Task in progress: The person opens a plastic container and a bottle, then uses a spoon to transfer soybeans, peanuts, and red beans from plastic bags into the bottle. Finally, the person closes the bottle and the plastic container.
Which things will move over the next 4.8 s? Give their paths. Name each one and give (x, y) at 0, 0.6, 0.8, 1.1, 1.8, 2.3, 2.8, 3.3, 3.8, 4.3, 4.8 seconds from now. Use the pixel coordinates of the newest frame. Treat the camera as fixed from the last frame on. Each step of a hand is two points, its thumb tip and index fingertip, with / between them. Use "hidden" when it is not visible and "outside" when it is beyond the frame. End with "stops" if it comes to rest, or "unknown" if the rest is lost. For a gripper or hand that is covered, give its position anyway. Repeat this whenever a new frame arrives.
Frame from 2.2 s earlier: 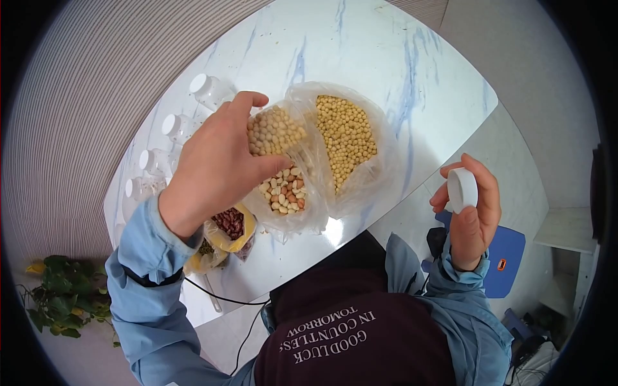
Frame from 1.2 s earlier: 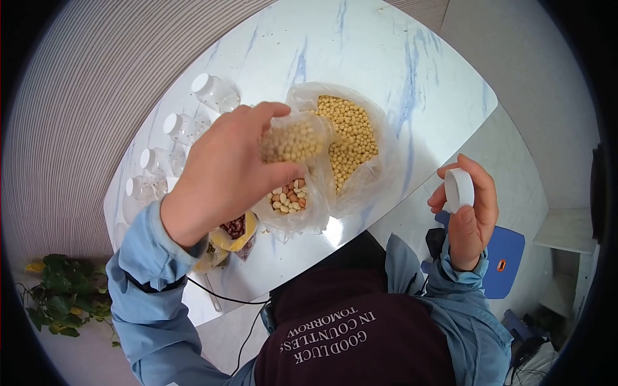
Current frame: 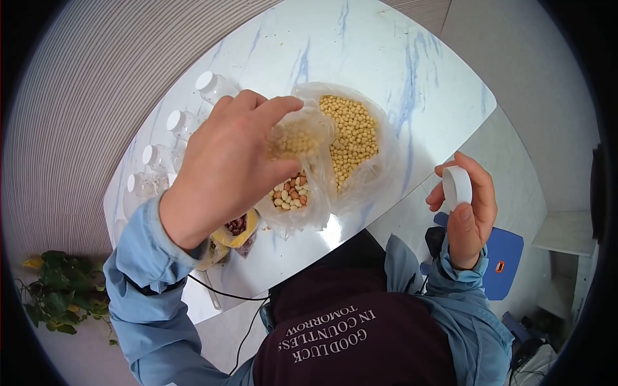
clear plastic bottle: (297, 136) (304, 133) (308, 124) (310, 124) (335, 133) (341, 127) (329, 130) (354, 173) (340, 294) (323, 319) (289, 297)
white bottle cap: (457, 188) (456, 190) (455, 191) (454, 191) (451, 192) (450, 193) (445, 193) (409, 193) (384, 296) (343, 319) (296, 293)
left hand: (284, 164)/(289, 104) (292, 159)/(298, 99) (292, 151)/(293, 94) (302, 151)/(309, 96) (316, 155)/(348, 103) (312, 149)/(363, 110) (317, 151)/(349, 90) (344, 190)/(328, 132) (305, 272)/(319, 286) (266, 297)/(296, 330) (235, 317)/(252, 283)

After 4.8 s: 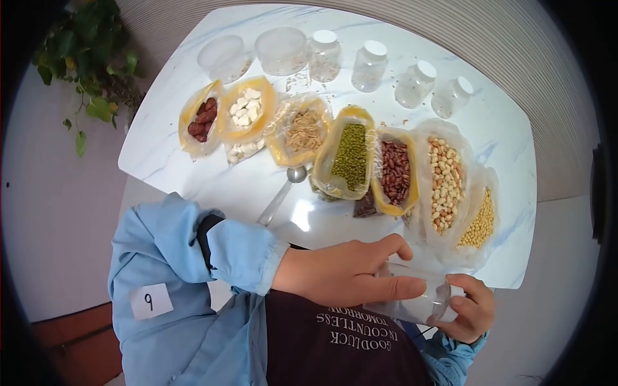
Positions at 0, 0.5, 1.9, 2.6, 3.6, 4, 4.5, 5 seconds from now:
clear plastic bottle: (406, 295) (519, 134) (483, 128) stops
white bottle cap: (452, 303) (541, 144) (499, 119) stops
metal spoon: (280, 196) (280, 196) (280, 196) (280, 195) (279, 208) (301, 234) (507, 248) (478, 248)
left hand: (410, 295)/(398, 263) (301, 297)/(315, 272) (292, 147)/(283, 146) (277, 245)/(265, 213) (248, 233)/(256, 228) (257, 259)/(253, 259) (257, 257)/(264, 241) (274, 229)/(278, 213)
right hand: (424, 327)/(453, 297) (538, 152)/(545, 136) (495, 206)/(506, 176) (459, 269)/(475, 240) (388, 293)/(397, 273) (301, 285)/(310, 255) (490, 264)/(493, 250) (476, 257)/(481, 248)

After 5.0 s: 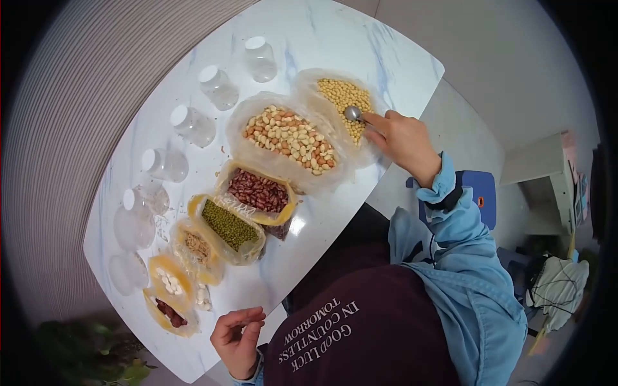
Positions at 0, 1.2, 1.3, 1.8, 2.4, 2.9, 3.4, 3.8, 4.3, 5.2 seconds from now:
clear plastic bottle: (260, 61) (260, 61) (264, 69) (248, 64) (339, 218) (249, 155) (198, 120) (247, 113) (277, 133) (305, 143)
white bottle cap: (255, 42) (255, 42) (258, 44) (282, 58) (386, 141) (395, 66) (385, 83) stops
metal spoon: (368, 124) (370, 124) (370, 124) (370, 124) (370, 124) (370, 124) (370, 124) (368, 130) (364, 105) (380, 91)
left hand: (255, 320)/(245, 311) (236, 131)/(213, 112) (242, 135)/(223, 119) (280, 126)/(189, 65) (370, 251)/(366, 169) (316, 151)/(239, 87) (280, 111)/(184, 81) (294, 133)/(206, 79) (316, 150)/(263, 84) (313, 157)/(283, 99)
right hand: (375, 130)/(369, 120) (265, 51)/(246, 28) (256, 60)/(245, 38) (256, 57)/(264, 25) (405, 204)/(371, 161) (399, 81)/(387, 62) (406, 127)/(393, 90) (400, 157)/(380, 130) (379, 104)/(373, 98) (404, 80)/(393, 81)

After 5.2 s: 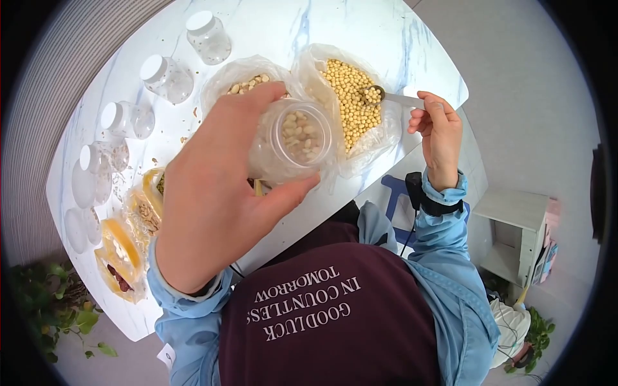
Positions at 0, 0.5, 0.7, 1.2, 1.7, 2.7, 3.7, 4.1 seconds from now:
clear plastic bottle: (290, 142) (312, 142) (317, 142) (313, 140) stops
metal spoon: (398, 98) (414, 95) (397, 112) (365, 148) (387, 87) (404, 98) (397, 104) (385, 107)
left hand: (294, 176)/(275, 91) (322, 180)/(303, 105) (324, 183)/(302, 108) (323, 181)/(297, 104) (320, 178)/(297, 99) (317, 180)/(300, 109) stops
right hand: (429, 99)/(416, 94) (468, 96)/(444, 86) (469, 111)/(440, 97) (421, 190)/(416, 173) (406, 101)/(401, 90) (447, 109)/(430, 99) (432, 135)/(427, 118) (399, 117)/(397, 108)

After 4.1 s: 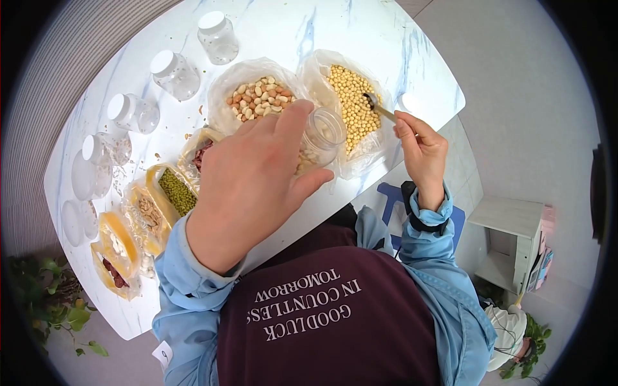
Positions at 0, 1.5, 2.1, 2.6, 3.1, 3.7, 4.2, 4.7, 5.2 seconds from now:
metal spoon: (385, 112) (363, 144) (376, 99) (378, 106) (395, 106) (374, 130) (386, 115) (382, 114) (399, 108)
right hand: (399, 122)/(397, 113) (403, 175)/(402, 160) (392, 112)/(389, 105) (408, 110)/(397, 107) (438, 117)/(421, 107) (419, 162)/(413, 147) (400, 125)/(399, 116) (408, 119)/(399, 115) (440, 123)/(424, 112)

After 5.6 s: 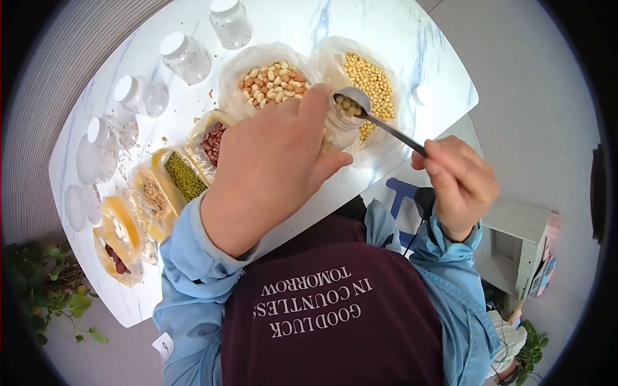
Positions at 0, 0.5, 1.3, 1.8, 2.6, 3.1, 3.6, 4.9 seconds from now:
metal spoon: (386, 127) (395, 89) (399, 97) (408, 106) (398, 90) (384, 106) (395, 98) (407, 109)
right hand: (424, 159)/(425, 139) (412, 107)/(412, 96) (428, 104)/(418, 100) (455, 120)/(438, 107) (418, 108)/(417, 95) (404, 113)/(399, 108) (412, 102)/(408, 93) (416, 125)/(420, 113)

